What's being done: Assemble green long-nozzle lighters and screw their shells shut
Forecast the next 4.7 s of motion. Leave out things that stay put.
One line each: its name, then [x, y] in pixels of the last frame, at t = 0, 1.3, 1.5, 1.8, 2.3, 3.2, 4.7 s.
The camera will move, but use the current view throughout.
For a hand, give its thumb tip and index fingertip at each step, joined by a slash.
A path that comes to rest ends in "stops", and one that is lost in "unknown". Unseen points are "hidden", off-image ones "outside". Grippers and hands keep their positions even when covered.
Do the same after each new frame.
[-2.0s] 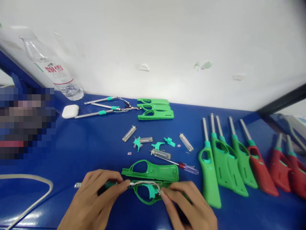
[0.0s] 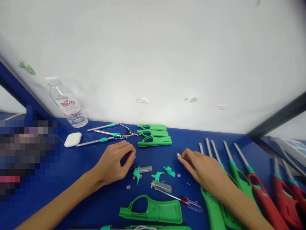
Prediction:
clear lighter gas tank: [182, 158] [177, 167] [174, 173] [173, 175] [170, 178] [163, 183] [159, 194]
small white valve lever: [128, 187] [133, 157] [132, 166] hidden hidden hidden [154, 190]
left hand: [141, 158]/[136, 156] [140, 159]/[133, 165] [141, 155]/[133, 166] [149, 166]/[139, 169] [152, 167]/[148, 168] [158, 182]/[154, 185] [157, 195]/[137, 198]
right hand: [181, 157]/[184, 161] [175, 170]/[171, 164] [173, 173]/[171, 171] [174, 173]/[170, 172] [170, 179]/[166, 177] [165, 185]/[160, 182] [173, 194]/[156, 188]

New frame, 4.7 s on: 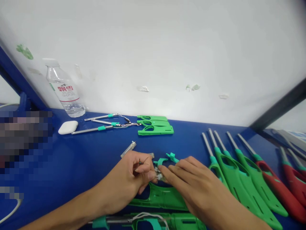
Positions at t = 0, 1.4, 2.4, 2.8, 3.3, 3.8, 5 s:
clear lighter gas tank: [162, 176] [187, 209] [191, 228] [192, 227] [188, 224] [187, 225] hidden
green lighter body with metal nozzle: [155, 223] [155, 223] [158, 228] [158, 227] [158, 226] [157, 227] outside
small white valve lever: [156, 171] [180, 220] hidden hidden hidden hidden hidden
left hand: [160, 175]/[137, 178] [154, 203]/[149, 212] [150, 221]/[146, 225] [148, 220]/outside [147, 221]/outside [149, 221]/outside [159, 217]/[153, 225]
right hand: [179, 175]/[159, 170] [179, 206]/[171, 210] [179, 223]/outside [176, 214]/[165, 219] [176, 201]/[166, 211] [175, 203]/[164, 210] outside

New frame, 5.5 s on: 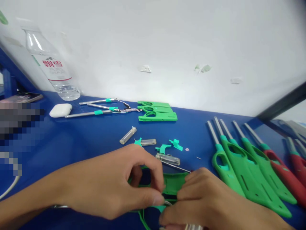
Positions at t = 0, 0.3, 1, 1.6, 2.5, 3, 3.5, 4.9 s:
clear lighter gas tank: [193, 227] [194, 221] [182, 179] [181, 179] [182, 181] [180, 180] [180, 183] [179, 185]
green lighter body with metal nozzle: [156, 217] [160, 215] [166, 214] stops
small white valve lever: hidden hidden [174, 186] [173, 185] [170, 182] [170, 180] [170, 183] [169, 185]
left hand: [167, 204]/[154, 202] [167, 198]/[159, 202] [168, 187]/[155, 198] [168, 190]/[155, 199] [165, 184]/[156, 194] [163, 186]/[155, 196] [160, 186]/[154, 195] [162, 189]/[152, 198]
right hand: outside outside/[167, 220] [179, 173]/[182, 193] [176, 175]/[177, 191] [172, 183]/[170, 189] [171, 184]/[171, 191] [171, 187]/[175, 197] [168, 190]/[177, 199]

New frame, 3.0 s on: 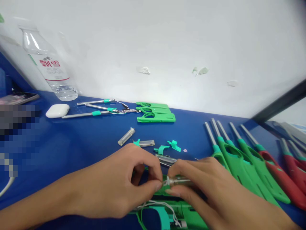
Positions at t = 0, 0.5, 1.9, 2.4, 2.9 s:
clear lighter gas tank: [178, 181] [178, 184] [177, 186] [191, 191] [201, 202]
small white valve lever: [168, 181] [168, 184] [167, 186] [176, 190] [182, 205]
left hand: [161, 187]/[153, 197] [159, 187]/[152, 197] [160, 190]/[150, 200] [163, 189]/[155, 205] [149, 208]/[149, 211]
right hand: [169, 186]/[169, 192] [169, 188]/[173, 198] [166, 191]/[175, 200] [174, 199]/[183, 207] [182, 222]/[182, 209]

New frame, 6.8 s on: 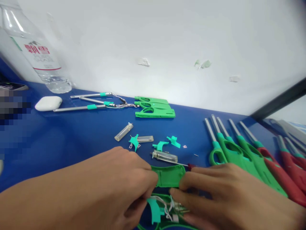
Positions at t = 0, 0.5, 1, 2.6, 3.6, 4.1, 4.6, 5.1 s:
clear lighter gas tank: [180, 206] [177, 205] hidden hidden [188, 213] stops
green lighter shell cover: [165, 176] [165, 176] [165, 176] [165, 176] [162, 176] [156, 169] [174, 150] [169, 166]
right hand: [181, 204]/[180, 212] [184, 206]/[180, 209] [187, 225]/[173, 218] [181, 217]/[164, 211] [181, 190]/[167, 192] [173, 180]/[169, 180] [194, 146]/[183, 144] [177, 179]/[175, 162]

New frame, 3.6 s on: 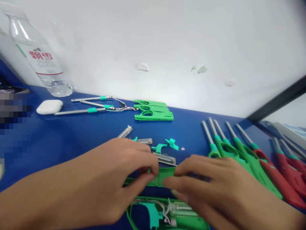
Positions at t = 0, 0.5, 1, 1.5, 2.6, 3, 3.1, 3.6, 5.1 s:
green lighter shell cover: [161, 177] [155, 170] [172, 151] [168, 167] [166, 217] [166, 216] [166, 216] [166, 216] [168, 176]
green lighter body with metal nozzle: [158, 214] [158, 214] [158, 214] [158, 214] [156, 220] [156, 219] [156, 219] [156, 219] [162, 181]
left hand: [152, 171]/[151, 187] [148, 144]/[154, 149] [152, 154]/[166, 138] [149, 157]/[155, 163] [141, 204]/[140, 202] [140, 199]/[143, 201] [141, 200]/[143, 202] [142, 198]/[141, 203] [151, 171]/[143, 174]
right hand: [179, 190]/[166, 193] [172, 181]/[168, 182] [191, 148]/[180, 145] [175, 179]/[173, 163] outside/[177, 211] [170, 228]/[178, 211] [172, 229]/[178, 213] [171, 228]/[180, 212] [172, 182]/[166, 178]

